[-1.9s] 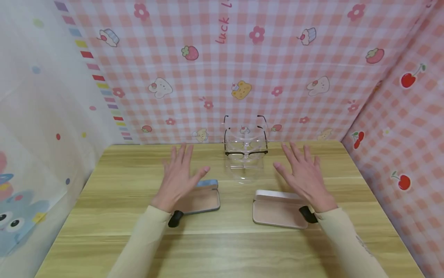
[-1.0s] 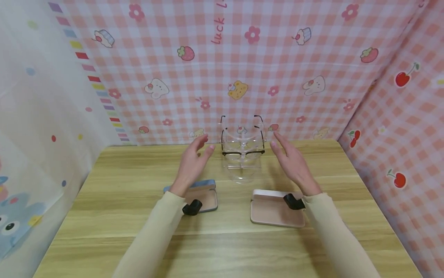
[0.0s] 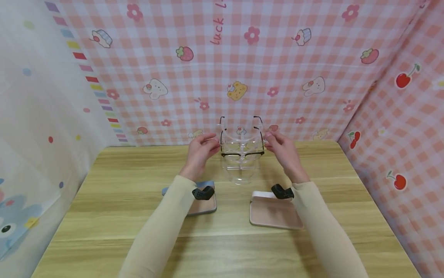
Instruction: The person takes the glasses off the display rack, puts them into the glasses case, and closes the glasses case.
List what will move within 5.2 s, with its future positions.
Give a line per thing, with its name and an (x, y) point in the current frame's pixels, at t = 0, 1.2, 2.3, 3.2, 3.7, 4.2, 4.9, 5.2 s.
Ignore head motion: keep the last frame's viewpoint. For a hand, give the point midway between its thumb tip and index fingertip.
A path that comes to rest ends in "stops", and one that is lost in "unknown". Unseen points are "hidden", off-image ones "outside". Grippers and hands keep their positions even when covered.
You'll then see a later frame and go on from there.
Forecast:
thin metal-framed glasses: (241, 140) (242, 140) (236, 157) (234, 169) (231, 175) (229, 178) stops
left hand: (217, 137) (218, 136) (210, 146) (208, 159) (205, 164) (203, 167) stops
right hand: (264, 132) (262, 131) (258, 143) (257, 157) (252, 164) (250, 173) stops

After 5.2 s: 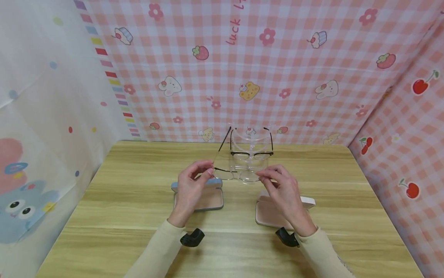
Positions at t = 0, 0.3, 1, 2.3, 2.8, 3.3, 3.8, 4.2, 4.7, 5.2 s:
thin metal-framed glasses: (237, 176) (237, 176) (236, 176) (233, 179) (222, 183) (211, 188) (204, 195) (199, 197) stops
left hand: (213, 165) (214, 167) (215, 171) (213, 178) (202, 184) (193, 188) (185, 193) (182, 195) stops
right hand: (257, 175) (256, 175) (257, 175) (252, 176) (242, 180) (233, 185) (226, 189) (222, 190) (219, 191) (218, 192)

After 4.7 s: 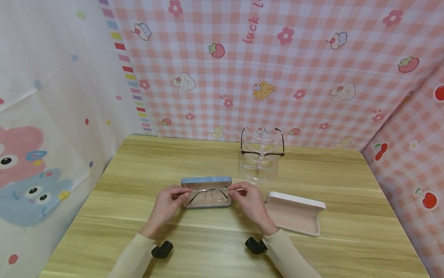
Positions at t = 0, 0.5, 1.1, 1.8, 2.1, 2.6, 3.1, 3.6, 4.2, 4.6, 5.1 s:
blue glasses case: (207, 192) (207, 192) (207, 192) (207, 192) (207, 192) (208, 193) (209, 195) (209, 197) (230, 199) stops
left hand: (191, 190) (191, 190) (191, 189) (189, 190) (182, 185) (188, 178) (189, 187) (189, 192) (189, 186) (199, 181) (216, 169)
right hand: (228, 189) (227, 190) (226, 190) (227, 191) (233, 184) (223, 177) (224, 190) (223, 197) (233, 192) (245, 188) (272, 170)

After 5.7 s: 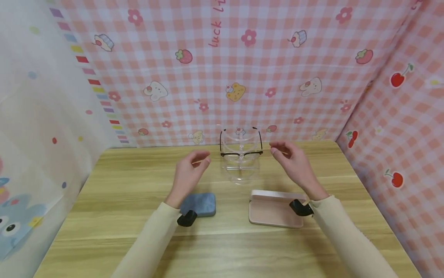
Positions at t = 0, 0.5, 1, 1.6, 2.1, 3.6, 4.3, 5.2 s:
black half-rim glasses: (241, 154) (241, 154) (241, 154) (242, 154) (242, 154) (242, 172) (242, 181) (241, 187)
left hand: (209, 155) (214, 148) (216, 147) (220, 148) (220, 148) (218, 164) (218, 172) (217, 181)
right hand: (267, 147) (267, 139) (263, 143) (260, 146) (260, 147) (262, 163) (263, 167) (262, 177)

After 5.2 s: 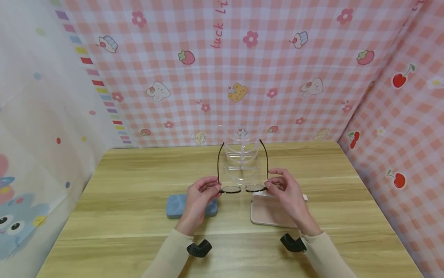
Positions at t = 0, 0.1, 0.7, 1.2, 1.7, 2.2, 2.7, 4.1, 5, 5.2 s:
right hand: (264, 177) (264, 178) (260, 180) (256, 181) (254, 184) stops

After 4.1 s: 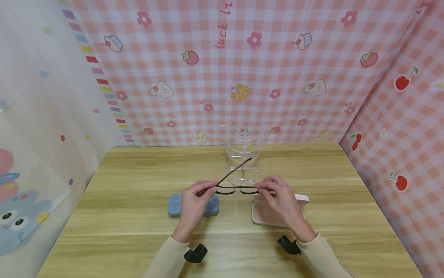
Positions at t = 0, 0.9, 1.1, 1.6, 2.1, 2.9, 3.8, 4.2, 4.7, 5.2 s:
black half-rim glasses: (237, 187) (237, 188) (237, 188) (240, 190) (245, 192) (256, 197) (267, 204) (272, 207) (275, 211) (278, 212)
left hand: (217, 183) (218, 187) (219, 188) (221, 188) (224, 192) (233, 195) (244, 199) (248, 201) (251, 203) (255, 203)
right hand: (255, 186) (256, 186) (256, 187) (257, 186) (262, 189) (276, 196) (287, 202) (292, 204) (294, 206) (297, 207)

